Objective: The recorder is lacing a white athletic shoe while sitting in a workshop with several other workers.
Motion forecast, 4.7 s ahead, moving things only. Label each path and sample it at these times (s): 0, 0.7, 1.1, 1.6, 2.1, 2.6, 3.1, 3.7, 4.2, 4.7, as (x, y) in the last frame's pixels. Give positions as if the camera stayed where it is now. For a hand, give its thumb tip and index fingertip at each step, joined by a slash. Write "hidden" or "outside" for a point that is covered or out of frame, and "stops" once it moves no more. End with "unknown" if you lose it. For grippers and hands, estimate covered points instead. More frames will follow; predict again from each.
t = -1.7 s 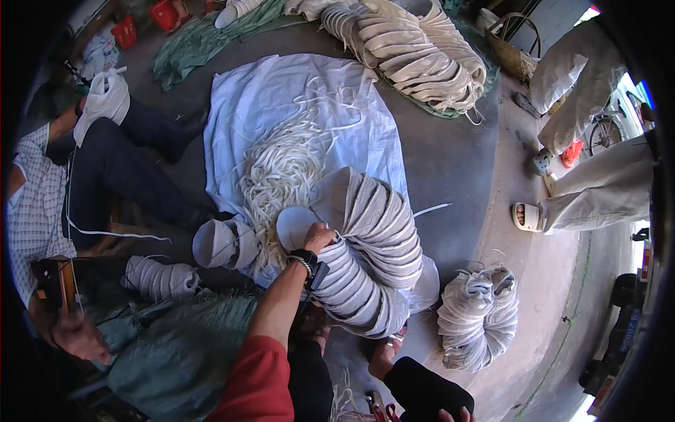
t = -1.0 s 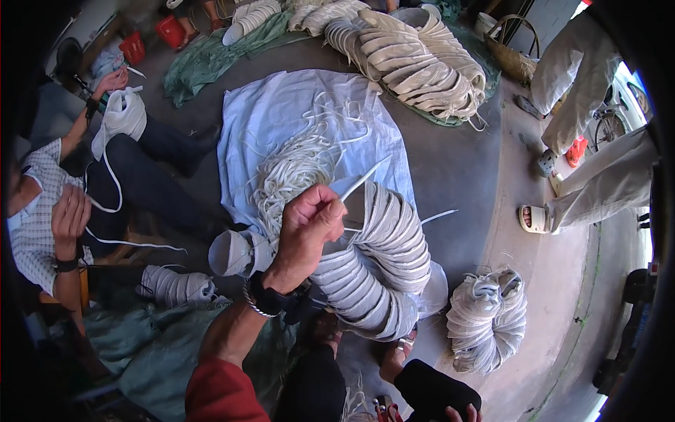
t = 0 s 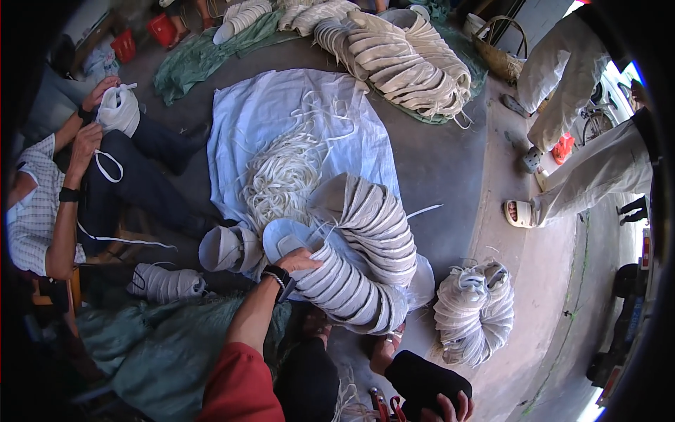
white athletic shoe upper: (290, 245) (279, 230) outside outside outside outside outside outside outside outside
left hand: (323, 266)/(311, 267) (274, 226)/(270, 228) outside outside/(357, 413) outside/(352, 401) outside/(372, 388) outside/(366, 399) (349, 412)/(368, 406) (351, 395)/(361, 387) outside
right hand: (427, 417)/(429, 410) (416, 417)/(418, 409) outside/(450, 413) outside outside outside/(448, 406) outside/(415, 399) outside/(442, 391) (427, 417)/(441, 382) outside/(430, 390)

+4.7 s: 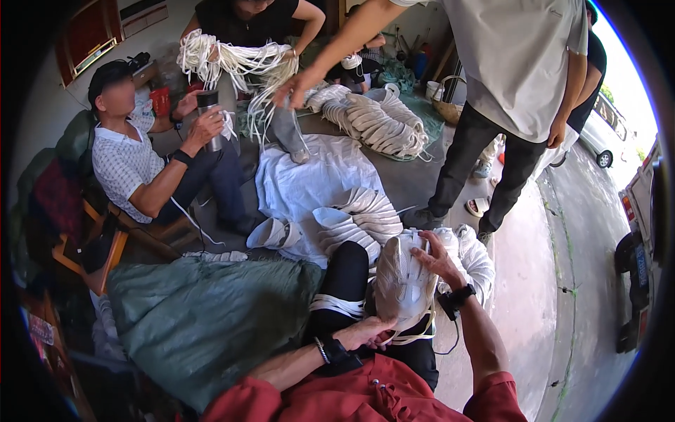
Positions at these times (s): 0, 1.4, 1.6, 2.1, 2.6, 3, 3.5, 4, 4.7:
white athletic shoe upper: (404, 281) (408, 277) (403, 276) (408, 277) (406, 279) (403, 279) (406, 270) (403, 261) (404, 279)
left hand: (394, 316)/(394, 333) (370, 317)/(373, 297) (284, 264)/(270, 258) (241, 283)/(230, 288) (288, 258)/(277, 261) (300, 251)/(293, 256) (314, 237)/(305, 233) (313, 233)/(312, 232) (331, 243)/(329, 243)

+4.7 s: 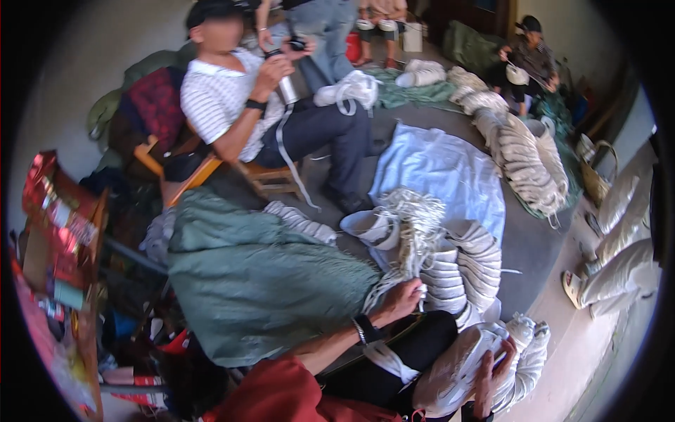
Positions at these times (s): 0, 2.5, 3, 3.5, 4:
small bunch of white shoelaces: (406, 283) (417, 414) outside outside (370, 414)
left hand: (421, 291)/(418, 290) (404, 381)/(399, 378) outside outside (311, 387)/(334, 384)
right hand: (490, 356)/(504, 344) outside outside outside outside

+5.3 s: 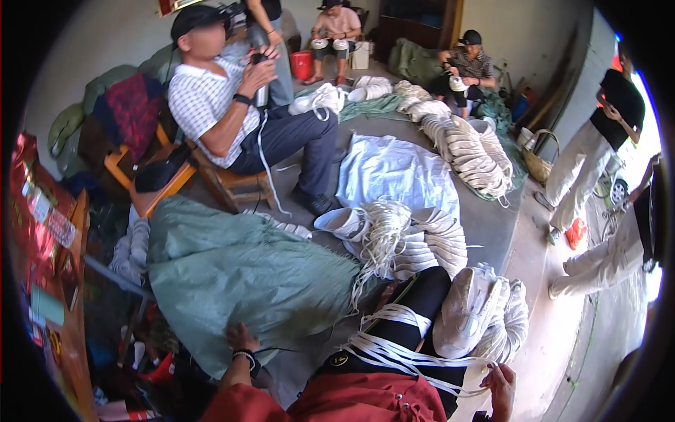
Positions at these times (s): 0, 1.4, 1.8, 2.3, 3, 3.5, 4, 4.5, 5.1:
small bunch of white shoelaces: (411, 359) (430, 372) stops
white shoelace: hidden (470, 372) (475, 340) (468, 310) (469, 327) (469, 333) (470, 327) (465, 328) (470, 319)
left hand: (256, 340)/(240, 323) (461, 385)/(477, 358) (413, 286)/(407, 302) (403, 278)/(400, 289) (428, 324)/(423, 332) (462, 332)/(451, 338) (459, 326)/(450, 335) (469, 321)/(457, 330) (443, 351)/(463, 327)
right hand: (498, 367)/(490, 367) (485, 381)/(478, 376) (526, 374)/(524, 371) (582, 341)/(588, 331) (517, 332)/(513, 332) (476, 336)/(471, 334) (490, 333)/(494, 315) (468, 332)/(467, 331) (481, 319)/(476, 315)

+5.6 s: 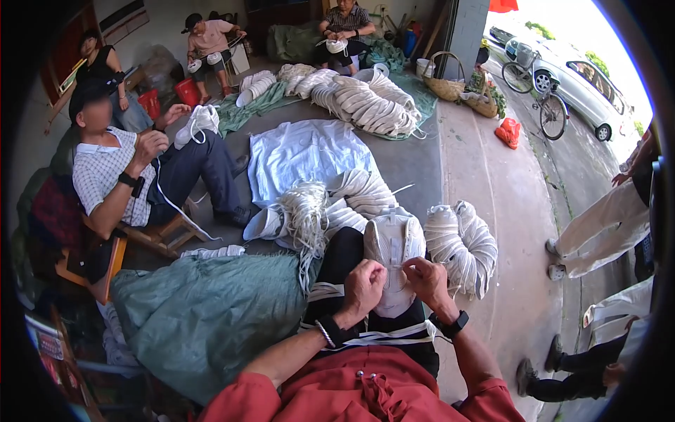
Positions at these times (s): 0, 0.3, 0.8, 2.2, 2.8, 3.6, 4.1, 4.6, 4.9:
white shoelace: (394, 268) (394, 263) (391, 262) (388, 261) (391, 262) (386, 261) (381, 264) (398, 261) (391, 263)
left hand: (386, 271)/(380, 270) (383, 258)/(373, 267) (382, 260)/(374, 269) (383, 262)/(379, 260) (275, 281)/(269, 275) (252, 265)/(256, 268) (193, 300)/(193, 298) (174, 318)/(173, 316) (160, 321)/(159, 319)
right hand: (409, 270)/(409, 266) (410, 266)/(410, 262) (404, 265)/(404, 262) (399, 264)/(395, 260) (462, 261)/(463, 258) (521, 276)/(518, 270) (532, 296)/(532, 287) (568, 298)/(566, 297) (572, 310)/(572, 308)

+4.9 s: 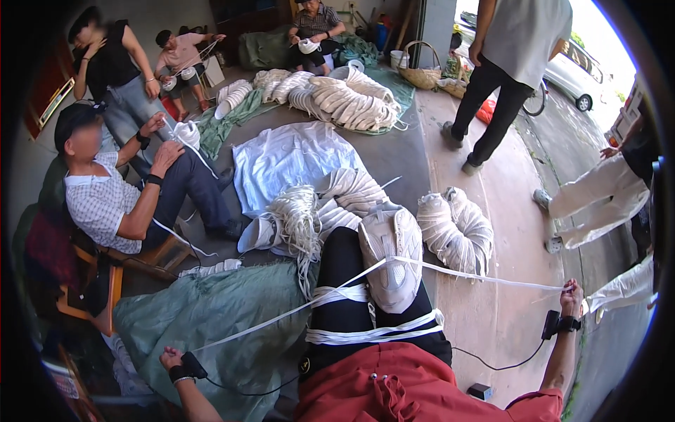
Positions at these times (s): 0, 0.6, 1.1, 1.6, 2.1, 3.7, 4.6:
white shoelace: (388, 258) (387, 259) (383, 259) (393, 261) (389, 260) (387, 260) (379, 272)
left hand: (165, 348)/(164, 345) (145, 372)/(144, 370) (164, 328)/(166, 328) (368, 259)/(369, 265) (371, 270)/(372, 278) (375, 265)/(371, 270) (379, 269)/(375, 274)
right hand: (572, 280)/(572, 278) (579, 292)/(579, 292) (581, 303)/(581, 302) (565, 327)/(564, 327) (442, 264)/(439, 265) (400, 260)/(402, 253) (377, 258)/(371, 231)

